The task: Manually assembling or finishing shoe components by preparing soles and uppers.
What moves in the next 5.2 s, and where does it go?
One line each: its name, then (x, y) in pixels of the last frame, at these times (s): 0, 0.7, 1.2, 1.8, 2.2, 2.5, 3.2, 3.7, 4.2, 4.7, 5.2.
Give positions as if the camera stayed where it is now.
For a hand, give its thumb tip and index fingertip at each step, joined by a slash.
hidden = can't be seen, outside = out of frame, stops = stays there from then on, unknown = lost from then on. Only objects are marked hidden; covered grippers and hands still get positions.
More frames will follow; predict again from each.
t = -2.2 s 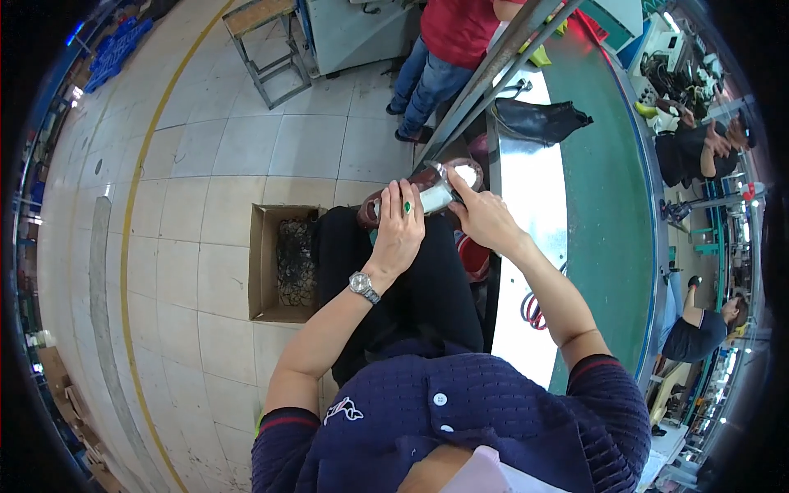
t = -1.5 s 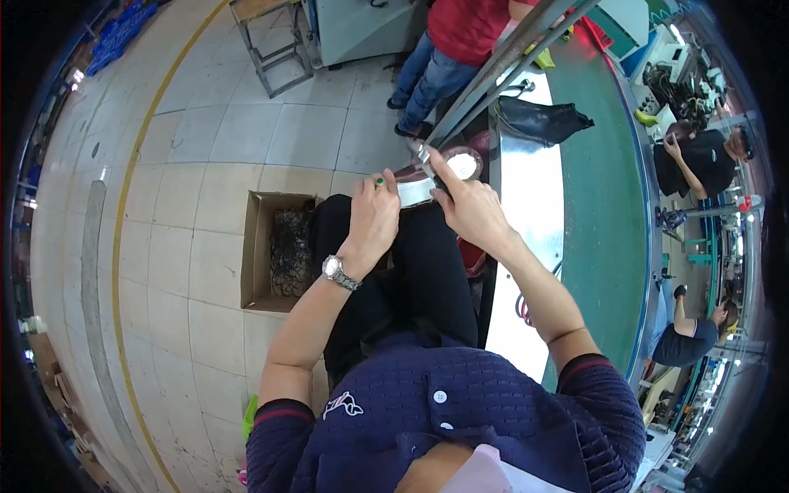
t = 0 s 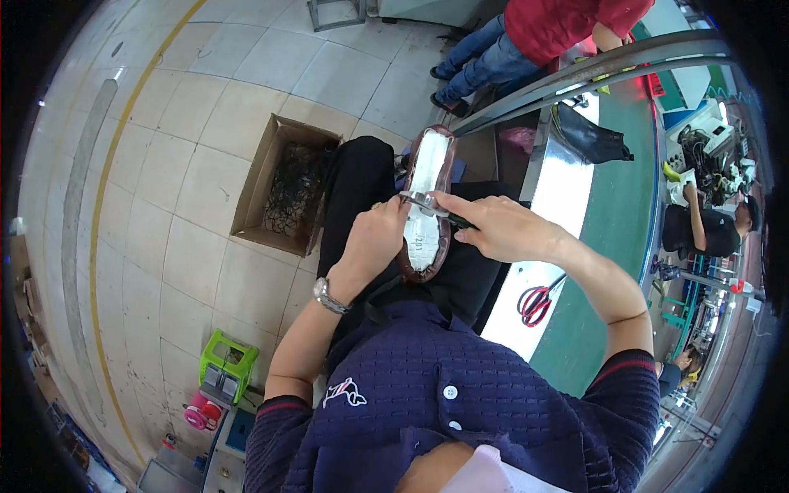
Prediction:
brown leather ankle boot with white insole: (427, 203) (427, 203) (421, 210) (415, 205) (419, 202) (426, 201) (420, 206) (419, 199) (415, 199) (412, 200) (431, 234)
green-handled lasting pliers: (439, 210) (444, 220) (443, 155) (432, 169) (454, 201) (435, 233) (414, 203) (412, 212) (412, 231) (485, 202) (482, 284)
left hand: (409, 208)/(400, 212) (422, 176)/(423, 160) (425, 173)/(421, 153) (428, 192)/(418, 162) (404, 193)/(413, 173) (399, 200)/(413, 182) (419, 223)/(404, 178) (402, 221)/(392, 190) (415, 257)/(415, 237) (429, 187)/(422, 167) (425, 292)/(411, 196)
right hand: (459, 234)/(437, 192) (458, 244)/(443, 200) (461, 166)/(431, 127) (453, 189)/(427, 148) (485, 226)/(445, 190) (474, 237)/(418, 225) (441, 223)/(402, 183) (437, 234)/(403, 190) (437, 245)/(395, 209) (476, 210)/(475, 179) (477, 285)/(470, 274)

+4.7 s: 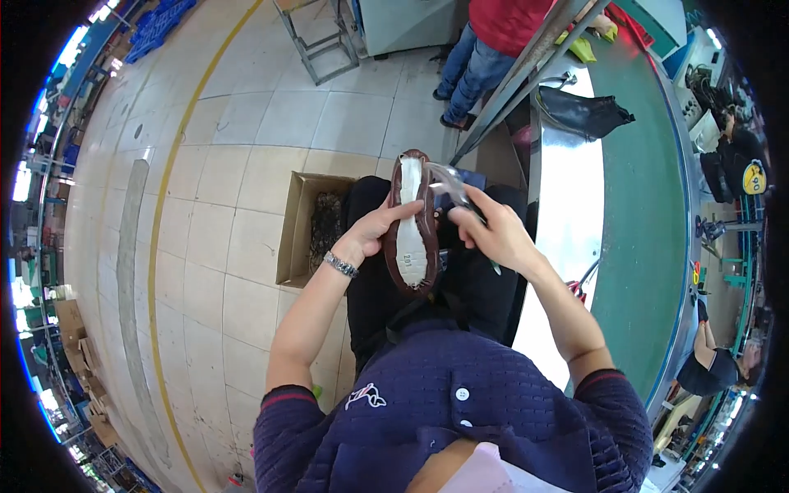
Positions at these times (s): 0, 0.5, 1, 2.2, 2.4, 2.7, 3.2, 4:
brown leather ankle boot with white insole: (411, 222) (436, 249) (442, 282) (442, 307) (457, 298) (473, 279) (536, 231) (624, 314)
green-handled lasting pliers: (466, 207) (490, 288) (477, 319) (497, 309) (561, 268) (570, 277) stops
left hand: (418, 206)/(417, 189) (440, 305)/(412, 219) (446, 266)/(441, 246) (418, 241)/(451, 280) (444, 236)/(468, 281) (450, 200)/(485, 269) (481, 188)/(500, 196) (693, 275)/(696, 296)
right hand: (459, 217)/(456, 189) (484, 289)/(478, 280) (468, 307)/(464, 325) (499, 313)/(497, 318) (559, 275)/(563, 260) (526, 283)/(540, 238) (553, 289)/(546, 271) (601, 318)/(608, 330)

